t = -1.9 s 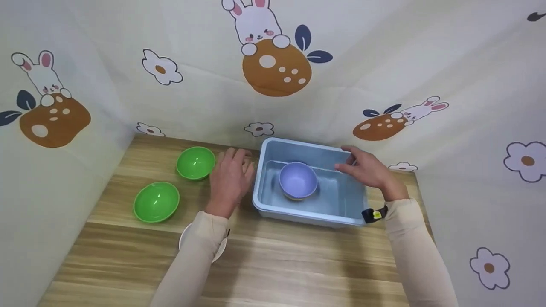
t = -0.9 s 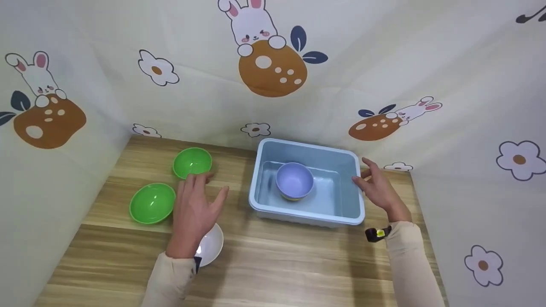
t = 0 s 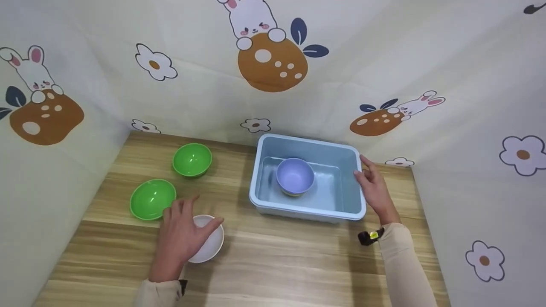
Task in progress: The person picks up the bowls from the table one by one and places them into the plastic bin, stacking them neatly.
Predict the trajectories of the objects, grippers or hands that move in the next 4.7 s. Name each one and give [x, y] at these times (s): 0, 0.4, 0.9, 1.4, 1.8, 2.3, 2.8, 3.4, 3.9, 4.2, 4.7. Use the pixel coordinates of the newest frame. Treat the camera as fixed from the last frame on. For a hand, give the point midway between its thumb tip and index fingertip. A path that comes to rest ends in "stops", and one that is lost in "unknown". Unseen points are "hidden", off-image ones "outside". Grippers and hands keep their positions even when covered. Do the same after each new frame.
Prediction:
white bowl: [201, 239] [201, 239] [202, 236] [203, 236] [204, 237] [204, 236] [202, 233] [204, 223] [205, 212] [207, 204] [212, 186]
left hand: [206, 210] [209, 223] [211, 231] [212, 237] [212, 238] [211, 236] [208, 233] [208, 222] [212, 212] [214, 203] [220, 187]

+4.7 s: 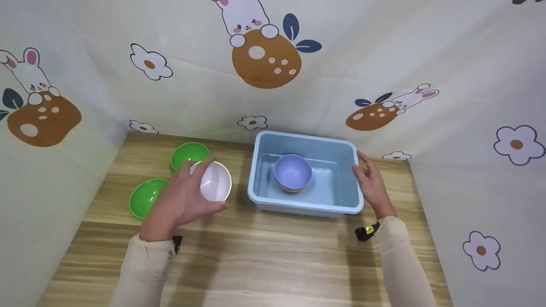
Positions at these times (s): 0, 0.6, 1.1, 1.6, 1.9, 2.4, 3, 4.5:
white bowl: [210, 182] [222, 168] [239, 156] [262, 153] [276, 156] [292, 155] [300, 155] [306, 155]
left hand: [218, 184] [230, 169] [248, 158] [271, 157] [285, 163] [300, 161] [309, 160] [314, 161]

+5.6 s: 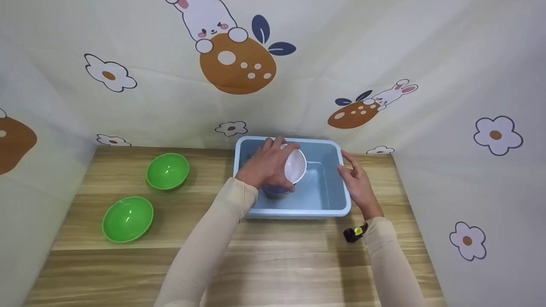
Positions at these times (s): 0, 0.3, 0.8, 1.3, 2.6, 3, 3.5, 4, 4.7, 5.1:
white bowl: [286, 165] [284, 166] [282, 169] [280, 171] [279, 175] [280, 175] [288, 173] stops
purple bowl nested in a yellow bowl: [276, 179] [276, 179] [276, 179] [276, 179] hidden hidden [287, 178] stops
left hand: [294, 172] [293, 173] [290, 175] [289, 178] [282, 182] [279, 182] [283, 178] [288, 177] [292, 153] [288, 149]

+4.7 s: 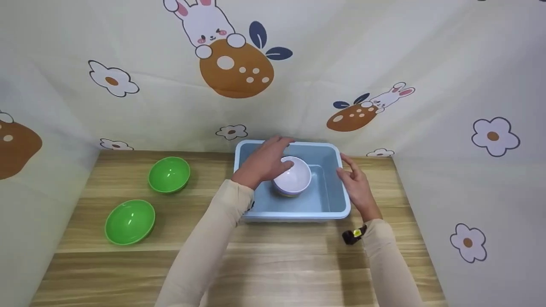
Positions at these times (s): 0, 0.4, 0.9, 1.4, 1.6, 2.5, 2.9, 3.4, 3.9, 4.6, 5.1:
left hand: [292, 155] [287, 151] [269, 155] [253, 157] [244, 158] [198, 169] [180, 172] [161, 184] [147, 195] [142, 208] [141, 211]

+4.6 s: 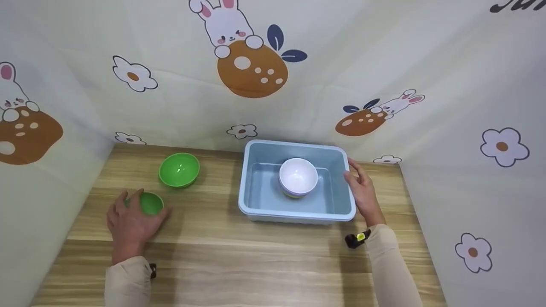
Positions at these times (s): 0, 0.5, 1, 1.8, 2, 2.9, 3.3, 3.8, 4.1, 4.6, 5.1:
green bowl: [140, 213] [140, 213] [141, 211] [142, 211] [141, 211] [139, 213] [142, 210] [149, 202] [154, 198] [168, 188] [185, 185]
left hand: [152, 201] [151, 203] [152, 204] [147, 205] [148, 205] [145, 206] [147, 205] [154, 197] [159, 194] [173, 187] [190, 183]

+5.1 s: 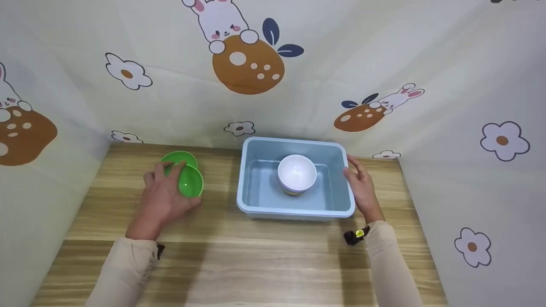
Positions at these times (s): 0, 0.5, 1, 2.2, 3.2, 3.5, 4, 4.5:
green bowl: [182, 183] [194, 176] [210, 169] [239, 158] [269, 153] [275, 150] [283, 151] [288, 149]
left hand: [188, 182] [201, 175] [218, 169] [249, 159] [280, 157] [287, 155] [295, 154] [300, 154]

